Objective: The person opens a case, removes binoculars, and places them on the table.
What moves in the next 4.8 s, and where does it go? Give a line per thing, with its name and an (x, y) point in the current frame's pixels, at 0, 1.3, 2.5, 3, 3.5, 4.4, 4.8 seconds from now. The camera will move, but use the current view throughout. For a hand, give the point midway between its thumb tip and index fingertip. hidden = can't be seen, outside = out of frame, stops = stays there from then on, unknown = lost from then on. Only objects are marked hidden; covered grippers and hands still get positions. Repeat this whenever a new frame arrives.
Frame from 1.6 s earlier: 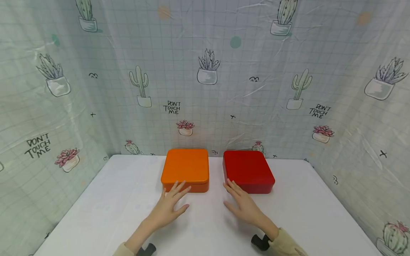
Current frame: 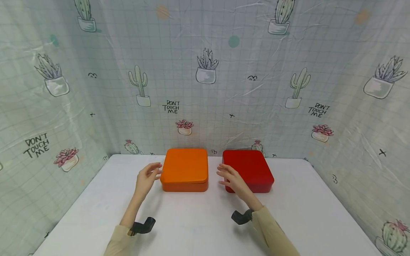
orange square lid: (185, 166) (185, 166) (184, 165) (185, 166) (185, 170) (184, 177) (184, 181)
left hand: (158, 166) (151, 165) (153, 161) (154, 161) (153, 164) (151, 170) (150, 173)
right hand: (219, 169) (214, 164) (212, 161) (212, 160) (212, 161) (213, 166) (213, 168)

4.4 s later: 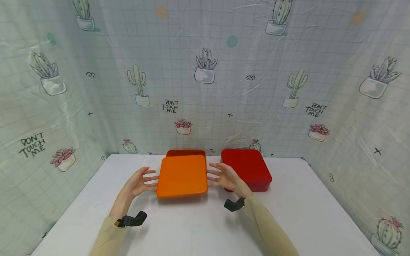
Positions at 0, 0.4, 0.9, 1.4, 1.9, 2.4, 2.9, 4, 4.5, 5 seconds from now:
orange square lid: (183, 176) (183, 179) (183, 188) (183, 198) (186, 205) (187, 213) (188, 215) stops
left hand: (150, 169) (149, 172) (149, 182) (150, 193) (152, 198) (153, 207) (154, 208) (155, 205) (154, 205) (150, 196)
right hand: (212, 164) (212, 167) (214, 174) (215, 184) (217, 191) (220, 198) (220, 200) (220, 202) (221, 203) (222, 198)

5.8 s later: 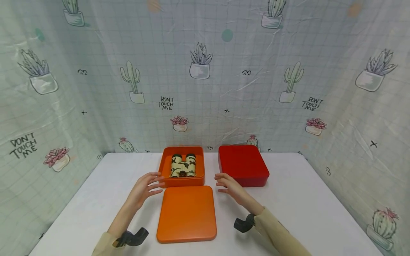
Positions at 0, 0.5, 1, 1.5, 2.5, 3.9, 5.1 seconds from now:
camouflage binoculars: (183, 166) (183, 166) (183, 166) (183, 166) (183, 167) (183, 165) (175, 159)
left hand: (157, 174) (161, 168) (173, 164) (176, 164) (185, 167) (184, 168) (176, 163)
right hand: (215, 178) (210, 172) (201, 170) (196, 169) (193, 172) stops

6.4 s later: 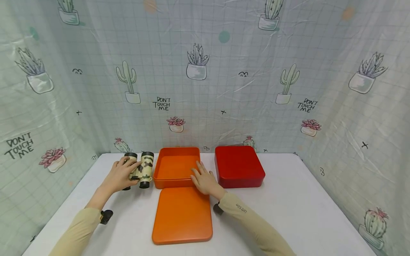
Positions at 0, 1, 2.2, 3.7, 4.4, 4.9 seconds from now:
camouflage binoculars: (138, 170) (135, 180) stops
left hand: (138, 172) (136, 181) (137, 180) (154, 182) (185, 181) (203, 177)

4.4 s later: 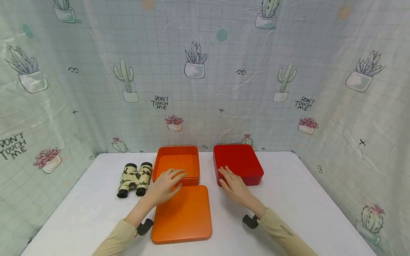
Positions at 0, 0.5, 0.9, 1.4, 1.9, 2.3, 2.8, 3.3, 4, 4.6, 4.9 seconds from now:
red square lid: (238, 161) (238, 161) (238, 161) (238, 161) (238, 161) (238, 161) (238, 161) (238, 161) (238, 161) (237, 166) (237, 170)
left hand: (183, 179) (201, 176) (208, 173) (205, 166) (206, 166) (208, 166) (208, 163) (208, 160) (206, 159) (207, 163) (208, 166)
right hand: (218, 176) (235, 171) (252, 164) (269, 158) (270, 156) (269, 155) (268, 155) (267, 154) (267, 152) (266, 154) (264, 155)

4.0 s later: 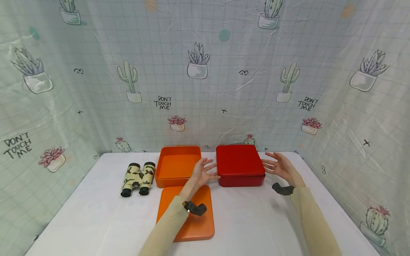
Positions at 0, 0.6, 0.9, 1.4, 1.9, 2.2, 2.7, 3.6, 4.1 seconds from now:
red square lid: (240, 161) (239, 166) (239, 170) (239, 173) (240, 176) (242, 181) (246, 189) (252, 208) (252, 209)
left hand: (209, 159) (209, 162) (210, 166) (211, 169) unknown
right hand: (269, 152) (269, 154) (267, 156) (267, 157) (269, 161) (271, 166) (278, 174) (284, 190) (281, 191)

